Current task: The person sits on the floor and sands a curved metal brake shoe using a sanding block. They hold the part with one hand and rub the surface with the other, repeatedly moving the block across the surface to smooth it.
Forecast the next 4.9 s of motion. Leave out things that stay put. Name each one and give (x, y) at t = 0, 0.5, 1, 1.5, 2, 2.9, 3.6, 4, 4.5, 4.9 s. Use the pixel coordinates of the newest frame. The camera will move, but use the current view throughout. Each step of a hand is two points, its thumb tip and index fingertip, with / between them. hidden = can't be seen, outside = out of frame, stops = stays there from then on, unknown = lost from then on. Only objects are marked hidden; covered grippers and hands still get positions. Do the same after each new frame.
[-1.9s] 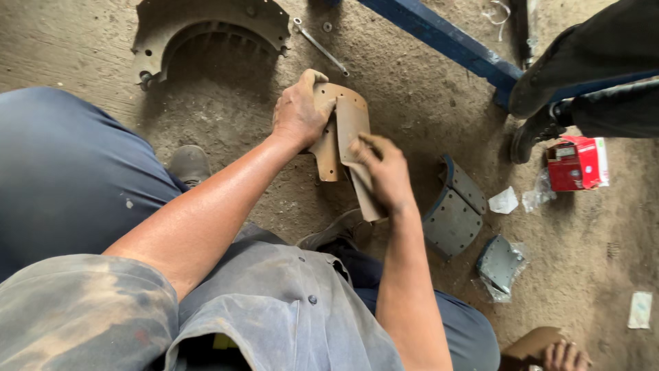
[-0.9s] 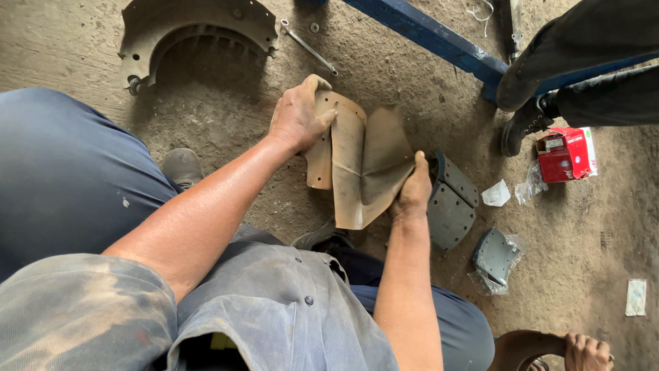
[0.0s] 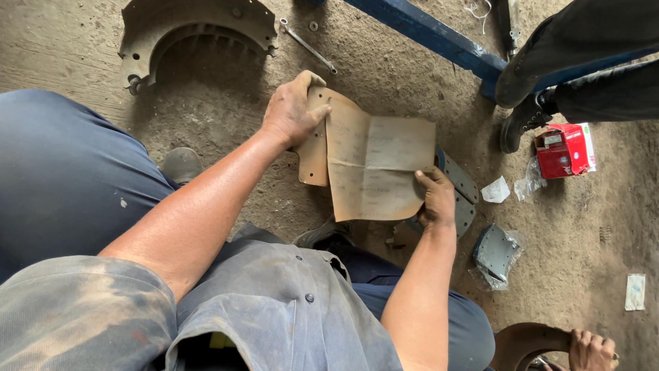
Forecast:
tan curved metal brake shoe: (320, 137) (327, 141) (309, 93) (319, 119) (322, 113) (321, 128) (321, 130) stops
folded brown sandpaper sheet: (378, 166) (422, 116) (322, 142) (341, 146) (335, 153) (408, 153) (387, 165) (384, 160) (386, 158) (380, 142)
left hand: (329, 107)/(319, 82) (325, 106)/(319, 85) (311, 95)/(307, 75) (315, 92)/(307, 74) (316, 92)/(309, 74) (312, 89)/(304, 71) (315, 93)/(308, 74) stops
right hand: (418, 171)/(417, 166) (439, 171)/(427, 155) (311, 213)/(309, 194) (345, 177)/(365, 155) (337, 173)/(367, 154) (430, 167)/(465, 147) (404, 172)/(412, 162) (394, 181)/(419, 142) (413, 176)/(410, 161) (391, 186)/(388, 167)

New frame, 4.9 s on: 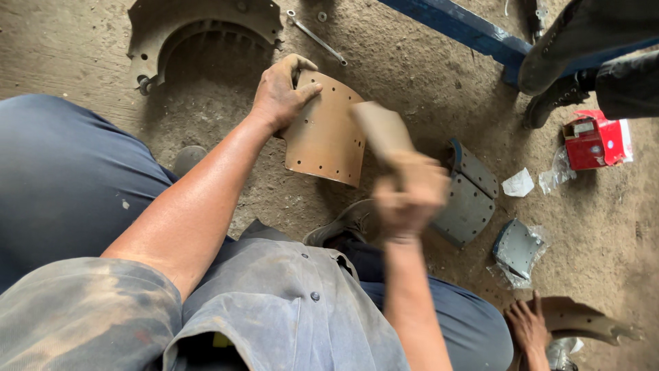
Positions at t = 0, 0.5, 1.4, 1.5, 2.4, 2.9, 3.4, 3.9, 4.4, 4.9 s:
tan curved metal brake shoe: (324, 127) (317, 114) (322, 113) (321, 114) (322, 113) (325, 110) (328, 114) (329, 109) (330, 108) (324, 109)
folded brown sandpaper sheet: (383, 132) (337, 150) (349, 154) (347, 156) (368, 151) (335, 158) (326, 166) (322, 165) (338, 160) (350, 153)
left hand: (319, 88)/(309, 69) (314, 85)/(305, 68) (306, 80)/(292, 67) (304, 81)/(290, 68) (305, 77)/(285, 82) (305, 78)/(294, 84) (312, 84)/(312, 89) (308, 81)/(306, 89) (309, 79)/(307, 86) (309, 80)/(307, 83)
right hand: (395, 176)/(392, 157) (323, 170)/(322, 143) (356, 182)/(357, 168) (349, 186)/(357, 147) (363, 159)/(369, 135) (330, 173)/(345, 147) (316, 187)/(334, 159) (315, 188)/(332, 159) (326, 177)/(344, 154) (338, 162)/(358, 140)

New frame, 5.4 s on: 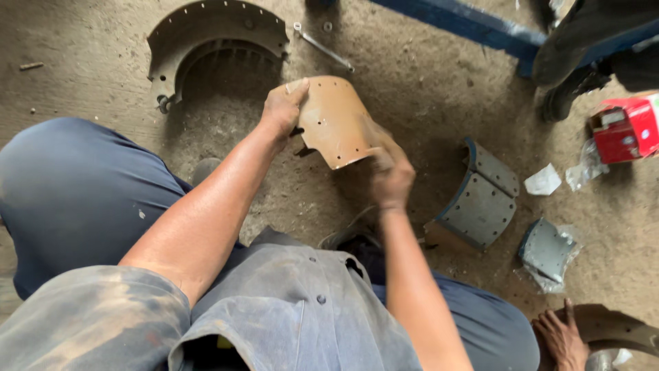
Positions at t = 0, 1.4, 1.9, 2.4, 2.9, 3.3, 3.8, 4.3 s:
tan curved metal brake shoe: (332, 121) (339, 136) (333, 128) (332, 130) (330, 119) (321, 127) (321, 136) (320, 138)
folded brown sandpaper sheet: (375, 142) (380, 155) (377, 148) (374, 155) (372, 142) (361, 147) (354, 124) (336, 109)
left hand: (308, 83)/(312, 93) (313, 83)/(316, 108) (297, 76)/(300, 103) (304, 79)/(307, 100) (301, 74)/(308, 90) (291, 75)/(286, 91) (285, 69)/(287, 99) (291, 79)/(288, 99)
right hand: (371, 144)/(378, 134) (380, 152)/(370, 136) (379, 148)/(372, 132) (373, 162)/(372, 141) (366, 160)/(366, 140) (352, 158)/(353, 138) (345, 152)/(347, 133) (330, 155)/(333, 134)

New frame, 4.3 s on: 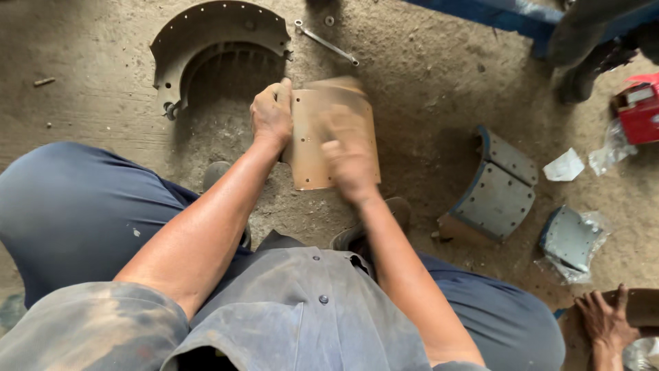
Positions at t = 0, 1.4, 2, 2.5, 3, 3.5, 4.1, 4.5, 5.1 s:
tan curved metal brake shoe: (321, 138) (329, 146) (335, 145) (332, 144) (329, 139) (316, 138) (319, 132) (321, 134) (313, 132)
folded brown sandpaper sheet: (336, 108) (371, 137) (327, 134) (325, 144) (319, 134) (335, 136) (332, 155) (305, 157) (359, 144)
left hand: (287, 82)/(286, 102) (302, 88)/(299, 105) (304, 90)/(301, 105) (300, 86)/(295, 102) (291, 78)/(287, 98) (311, 96)/(301, 102) (290, 101)/(275, 103) (292, 107)/(282, 114) (281, 102)/(276, 108)
right hand: (333, 155)/(335, 133) (363, 140)/(357, 133) (325, 160)/(328, 144) (315, 175)/(322, 147) (316, 176)/(321, 146) (326, 170)/(330, 142) (336, 174)/(333, 156) (312, 196)/(312, 181) (359, 160)/(360, 153)

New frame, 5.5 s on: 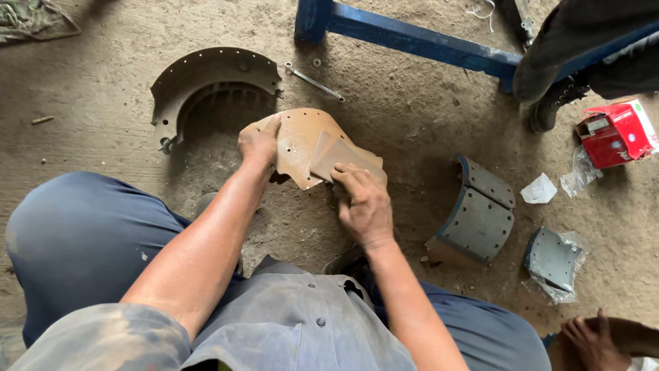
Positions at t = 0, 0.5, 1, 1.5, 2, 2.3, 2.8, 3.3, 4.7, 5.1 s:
tan curved metal brake shoe: (309, 145) (309, 151) (309, 150) (307, 148) (302, 134) (323, 126) (323, 130) (321, 135) (314, 161) (319, 171)
folded brown sandpaper sheet: (343, 160) (329, 169) (343, 167) (352, 165) (370, 148) (344, 156) (343, 152) (345, 157) (342, 129) (302, 136)
left hand: (279, 119)/(272, 128) (288, 118)/(279, 124) (285, 117)/(280, 126) (280, 118)/(271, 125) (271, 102)/(274, 108) (280, 94)/(275, 109) (291, 94)/(292, 105) (290, 93)/(292, 103) (294, 107)/(290, 121) (278, 115)/(278, 131)
right hand: (350, 199)/(337, 178) (346, 200)/(322, 191) (355, 201)/(333, 182) (365, 191)/(349, 172) (374, 168)/(364, 152) (352, 184)/(337, 172) (349, 188)/(338, 173) (341, 168)/(339, 165) (332, 148)/(337, 127) (311, 161)/(315, 145)

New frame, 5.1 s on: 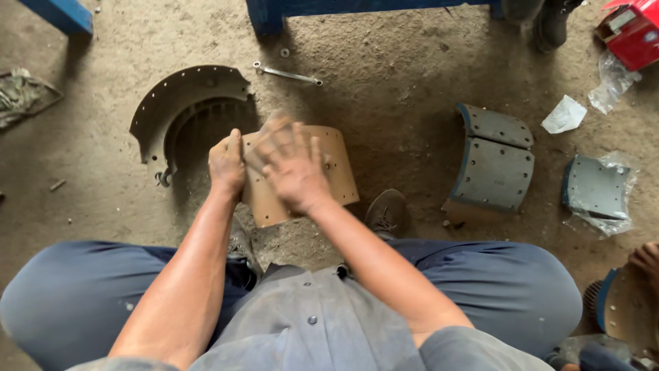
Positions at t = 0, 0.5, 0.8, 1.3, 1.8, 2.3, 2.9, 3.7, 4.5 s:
tan curved metal brake shoe: (299, 173) (294, 185) (292, 180) (300, 177) (298, 168) (292, 166) (288, 157) (294, 161) (296, 167)
folded brown sandpaper sheet: (276, 142) (270, 152) hidden hidden hidden (338, 154) (298, 156) (324, 148) (336, 138)
left hand: (237, 132)/(245, 147) (232, 139)/(241, 157) (226, 134)/(232, 152) (250, 128)/(254, 145) (252, 122)/(258, 142) (247, 123)/(255, 141) (245, 119)/(252, 136) (248, 121)/(257, 139) (250, 119)/(259, 145)
right hand: (292, 164)/(293, 146) (291, 164)/(295, 150) (341, 150)/(337, 149) (341, 148)/(339, 140) (333, 137)/(334, 125) (328, 155)/(330, 139) (303, 187)/(300, 162) (312, 147)/(316, 127) (328, 139)/(330, 122)

